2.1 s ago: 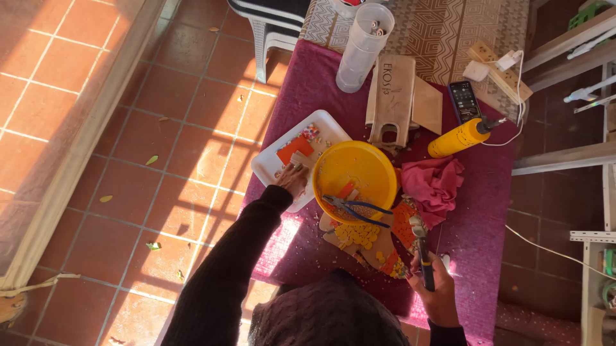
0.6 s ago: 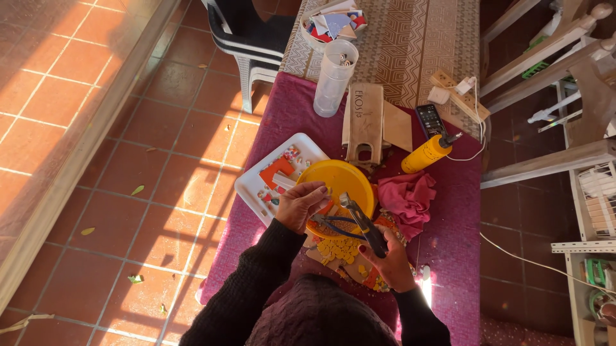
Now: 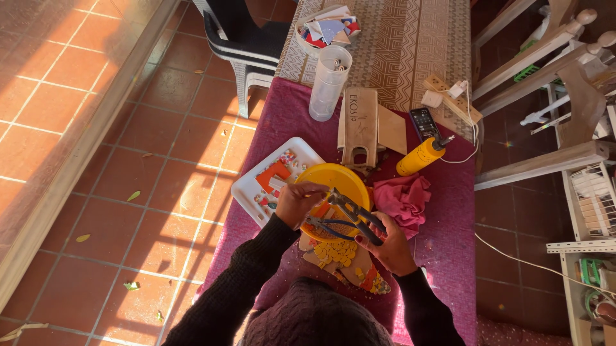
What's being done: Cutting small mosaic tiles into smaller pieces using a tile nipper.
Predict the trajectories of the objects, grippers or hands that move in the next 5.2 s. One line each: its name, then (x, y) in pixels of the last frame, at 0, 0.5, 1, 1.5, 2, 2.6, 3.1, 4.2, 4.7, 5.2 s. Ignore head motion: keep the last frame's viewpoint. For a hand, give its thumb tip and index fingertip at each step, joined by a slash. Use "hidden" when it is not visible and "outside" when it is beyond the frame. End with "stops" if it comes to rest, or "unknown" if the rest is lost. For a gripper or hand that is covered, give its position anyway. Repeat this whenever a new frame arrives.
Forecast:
left hand: (321, 197)/(328, 189) (325, 195)/(331, 190) (327, 189)/(330, 184) (328, 191)/(332, 186) (324, 189)/(326, 183) (331, 186)/(331, 177) (333, 188)/(336, 181) stops

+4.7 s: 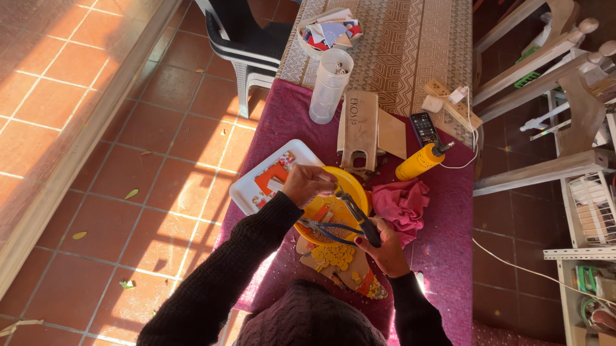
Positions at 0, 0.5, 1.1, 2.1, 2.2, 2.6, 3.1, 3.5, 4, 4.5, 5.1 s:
left hand: (334, 188)/(336, 180) (334, 190)/(337, 182) (335, 189)/(338, 182) (338, 190)/(343, 184) (338, 190)/(344, 184) (337, 192)/(343, 186) (336, 193)/(342, 189) (338, 194)/(342, 190) (339, 194)/(343, 190) (337, 190)/(341, 185) (336, 191)/(341, 184)

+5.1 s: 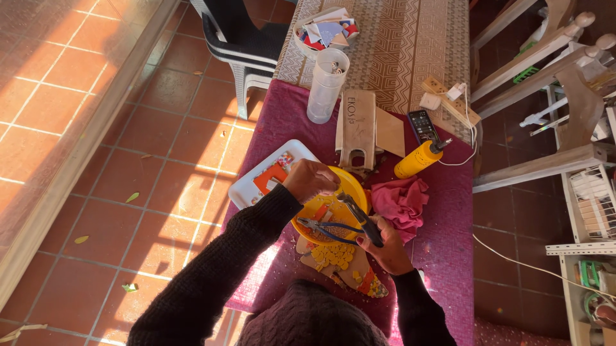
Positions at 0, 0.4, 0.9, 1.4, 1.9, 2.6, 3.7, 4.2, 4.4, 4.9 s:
small yellow tile piece: (338, 192) (339, 193) (334, 179) (335, 184) (335, 185) (336, 180) (335, 187) (328, 181) (329, 181) (334, 186)
right hand: (357, 241)/(363, 228) (357, 239)/(363, 233) (360, 237)/(366, 227) (359, 238)/(366, 222) (358, 238)/(366, 220) (368, 236)/(371, 224) (363, 237)/(366, 223) (368, 235)/(370, 227) (365, 237)/(369, 227) (362, 239)/(368, 221)

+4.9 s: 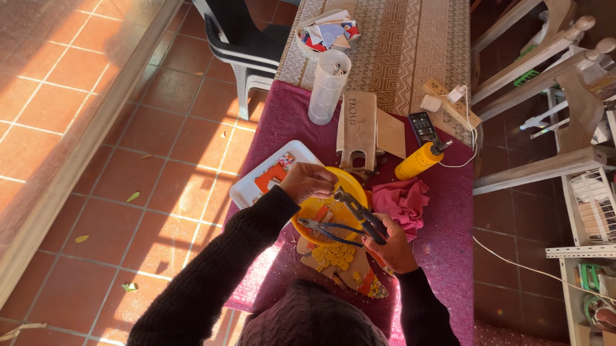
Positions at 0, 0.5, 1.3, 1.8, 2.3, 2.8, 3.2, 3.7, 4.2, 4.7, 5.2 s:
right hand: (362, 240)/(368, 222) (362, 242)/(366, 221) (365, 241)/(367, 228) (369, 238)/(372, 222) (367, 238)/(370, 219) (368, 242)/(370, 230) (374, 243)/(377, 236) (369, 242)/(370, 224) (365, 242)/(364, 221) (367, 238)/(365, 231) (372, 242)/(372, 230)

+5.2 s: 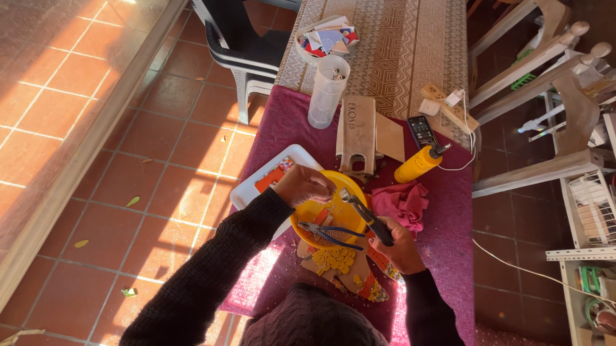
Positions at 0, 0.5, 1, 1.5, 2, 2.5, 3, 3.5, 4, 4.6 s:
black-handled tile nipper: (367, 214) (360, 217) (360, 220) (359, 218) (372, 212) (419, 239) (424, 257) (423, 260) (427, 265) (406, 258)
small yellow tile piece: (331, 193) (334, 196) (333, 199) (333, 197) (331, 191) (336, 231) (359, 238) hidden hidden hidden
left hand: (329, 195)/(333, 189) (334, 196)/(338, 191) (331, 197)/(336, 194) (332, 195)/(337, 193) (325, 186)/(329, 182) (331, 228)/(333, 224) (363, 243)/(364, 242) (352, 234)/(355, 234) (291, 213)/(294, 207) (309, 201)/(312, 196)
right hand: (372, 243)/(372, 231) (367, 245)/(365, 225) (368, 247)/(366, 229) (372, 247)/(366, 229) (379, 243)/(378, 234) (409, 272)/(409, 261) (410, 286)/(411, 271) (409, 284)/(411, 271) (400, 283)/(397, 271) (390, 290)/(382, 273)

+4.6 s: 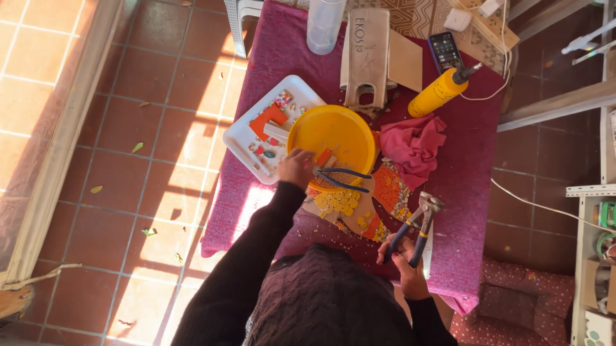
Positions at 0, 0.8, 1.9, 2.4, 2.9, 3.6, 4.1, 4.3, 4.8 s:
black-handled tile nipper: (415, 226) (418, 245) (376, 212) (343, 198) (345, 198) (351, 194) stops
left hand: (309, 162)/(312, 156) (283, 139)/(287, 135) (306, 169)/(311, 158) (316, 182)/(315, 173) (318, 176)/(315, 168) (317, 167)/(320, 164) (321, 169)/(318, 161) (321, 170)/(313, 160) (322, 172)/(305, 160)
right hand: (394, 259)/(387, 241) (391, 270)/(388, 253) (368, 244)/(367, 223) (348, 232)/(349, 202) (351, 230)/(350, 210) (352, 227)/(355, 208) (352, 227)/(354, 209) (352, 227)/(353, 211) (351, 228)/(349, 215)

